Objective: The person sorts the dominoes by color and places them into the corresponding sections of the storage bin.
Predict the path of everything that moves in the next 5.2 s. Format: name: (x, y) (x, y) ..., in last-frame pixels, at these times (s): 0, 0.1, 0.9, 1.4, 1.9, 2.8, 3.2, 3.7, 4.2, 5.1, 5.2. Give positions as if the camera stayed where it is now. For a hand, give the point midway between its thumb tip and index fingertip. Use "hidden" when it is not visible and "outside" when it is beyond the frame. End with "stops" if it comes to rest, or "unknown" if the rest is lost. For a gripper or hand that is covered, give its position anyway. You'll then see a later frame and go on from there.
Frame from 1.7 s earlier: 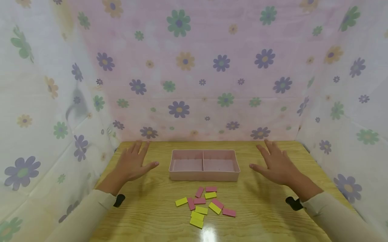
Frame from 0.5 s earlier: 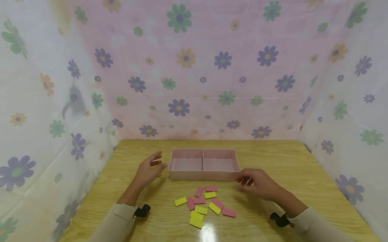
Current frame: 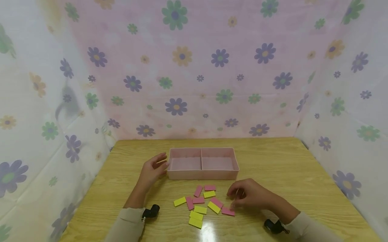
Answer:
pink domino: (229, 212) (229, 212) (230, 206) (229, 203) (227, 203) (226, 202) (226, 194) (221, 184) (214, 175) (196, 162) (194, 161)
right hand: (234, 202) (232, 204) (230, 203) (231, 202) (230, 204) (230, 201) (231, 192) (224, 182) (219, 173) (199, 161) (197, 159)

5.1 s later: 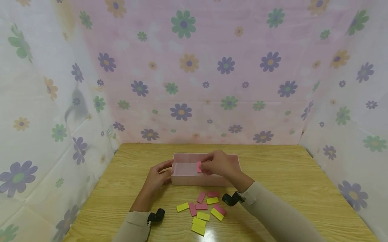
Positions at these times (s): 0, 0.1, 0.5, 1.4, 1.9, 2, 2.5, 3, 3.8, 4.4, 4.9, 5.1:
pink domino: (199, 167) (198, 166) (192, 163) (179, 161) (178, 166) (178, 166) (175, 167) (176, 170) stops
right hand: (203, 165) (201, 164) (195, 161) (183, 160) (182, 166) (182, 167) (181, 168) (182, 165) (178, 162) (178, 160) (179, 156) (186, 155)

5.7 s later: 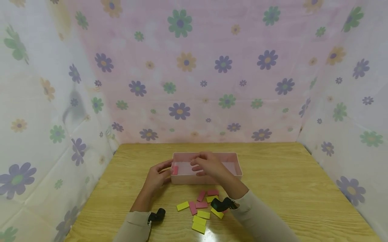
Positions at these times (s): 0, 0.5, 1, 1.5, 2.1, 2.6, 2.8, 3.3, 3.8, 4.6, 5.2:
right hand: (195, 160) (206, 168) (215, 176) (218, 186) (225, 196) (224, 206) (223, 208) (223, 208) (224, 206) (224, 204) (224, 202)

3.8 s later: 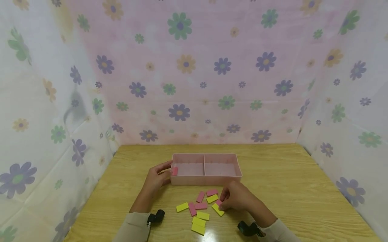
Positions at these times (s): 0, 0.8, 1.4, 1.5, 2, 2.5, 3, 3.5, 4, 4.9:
pink domino: (221, 204) (221, 203) (221, 202) (221, 202) (221, 200) (220, 196) (218, 186) (214, 177) (209, 168) (200, 158)
right hand: (224, 206) (224, 205) (224, 203) (223, 202) (224, 199) (224, 195) (222, 184) (218, 176) (213, 167) (203, 156)

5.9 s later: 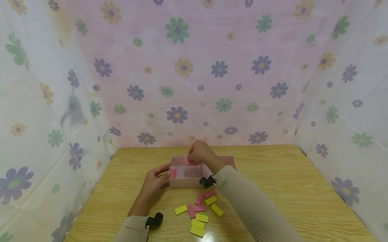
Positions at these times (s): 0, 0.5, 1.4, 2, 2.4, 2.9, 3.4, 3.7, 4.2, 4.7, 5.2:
pink domino: (187, 160) (184, 164) (181, 172) (181, 174) (179, 174) stops
right hand: (192, 161) (190, 165) (187, 172) (185, 169) (182, 167) (180, 166) (179, 164) (181, 162) (183, 160) (189, 161) (198, 167)

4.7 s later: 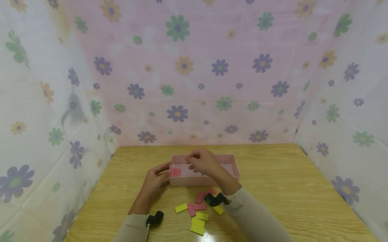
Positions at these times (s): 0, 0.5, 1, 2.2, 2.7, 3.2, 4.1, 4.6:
pink domino: (212, 192) (212, 192) (212, 192) (210, 194) (213, 196) (217, 197) stops
right hand: (189, 160) (199, 166) (206, 175) (209, 193) (214, 196) (220, 200) (223, 202) (223, 202)

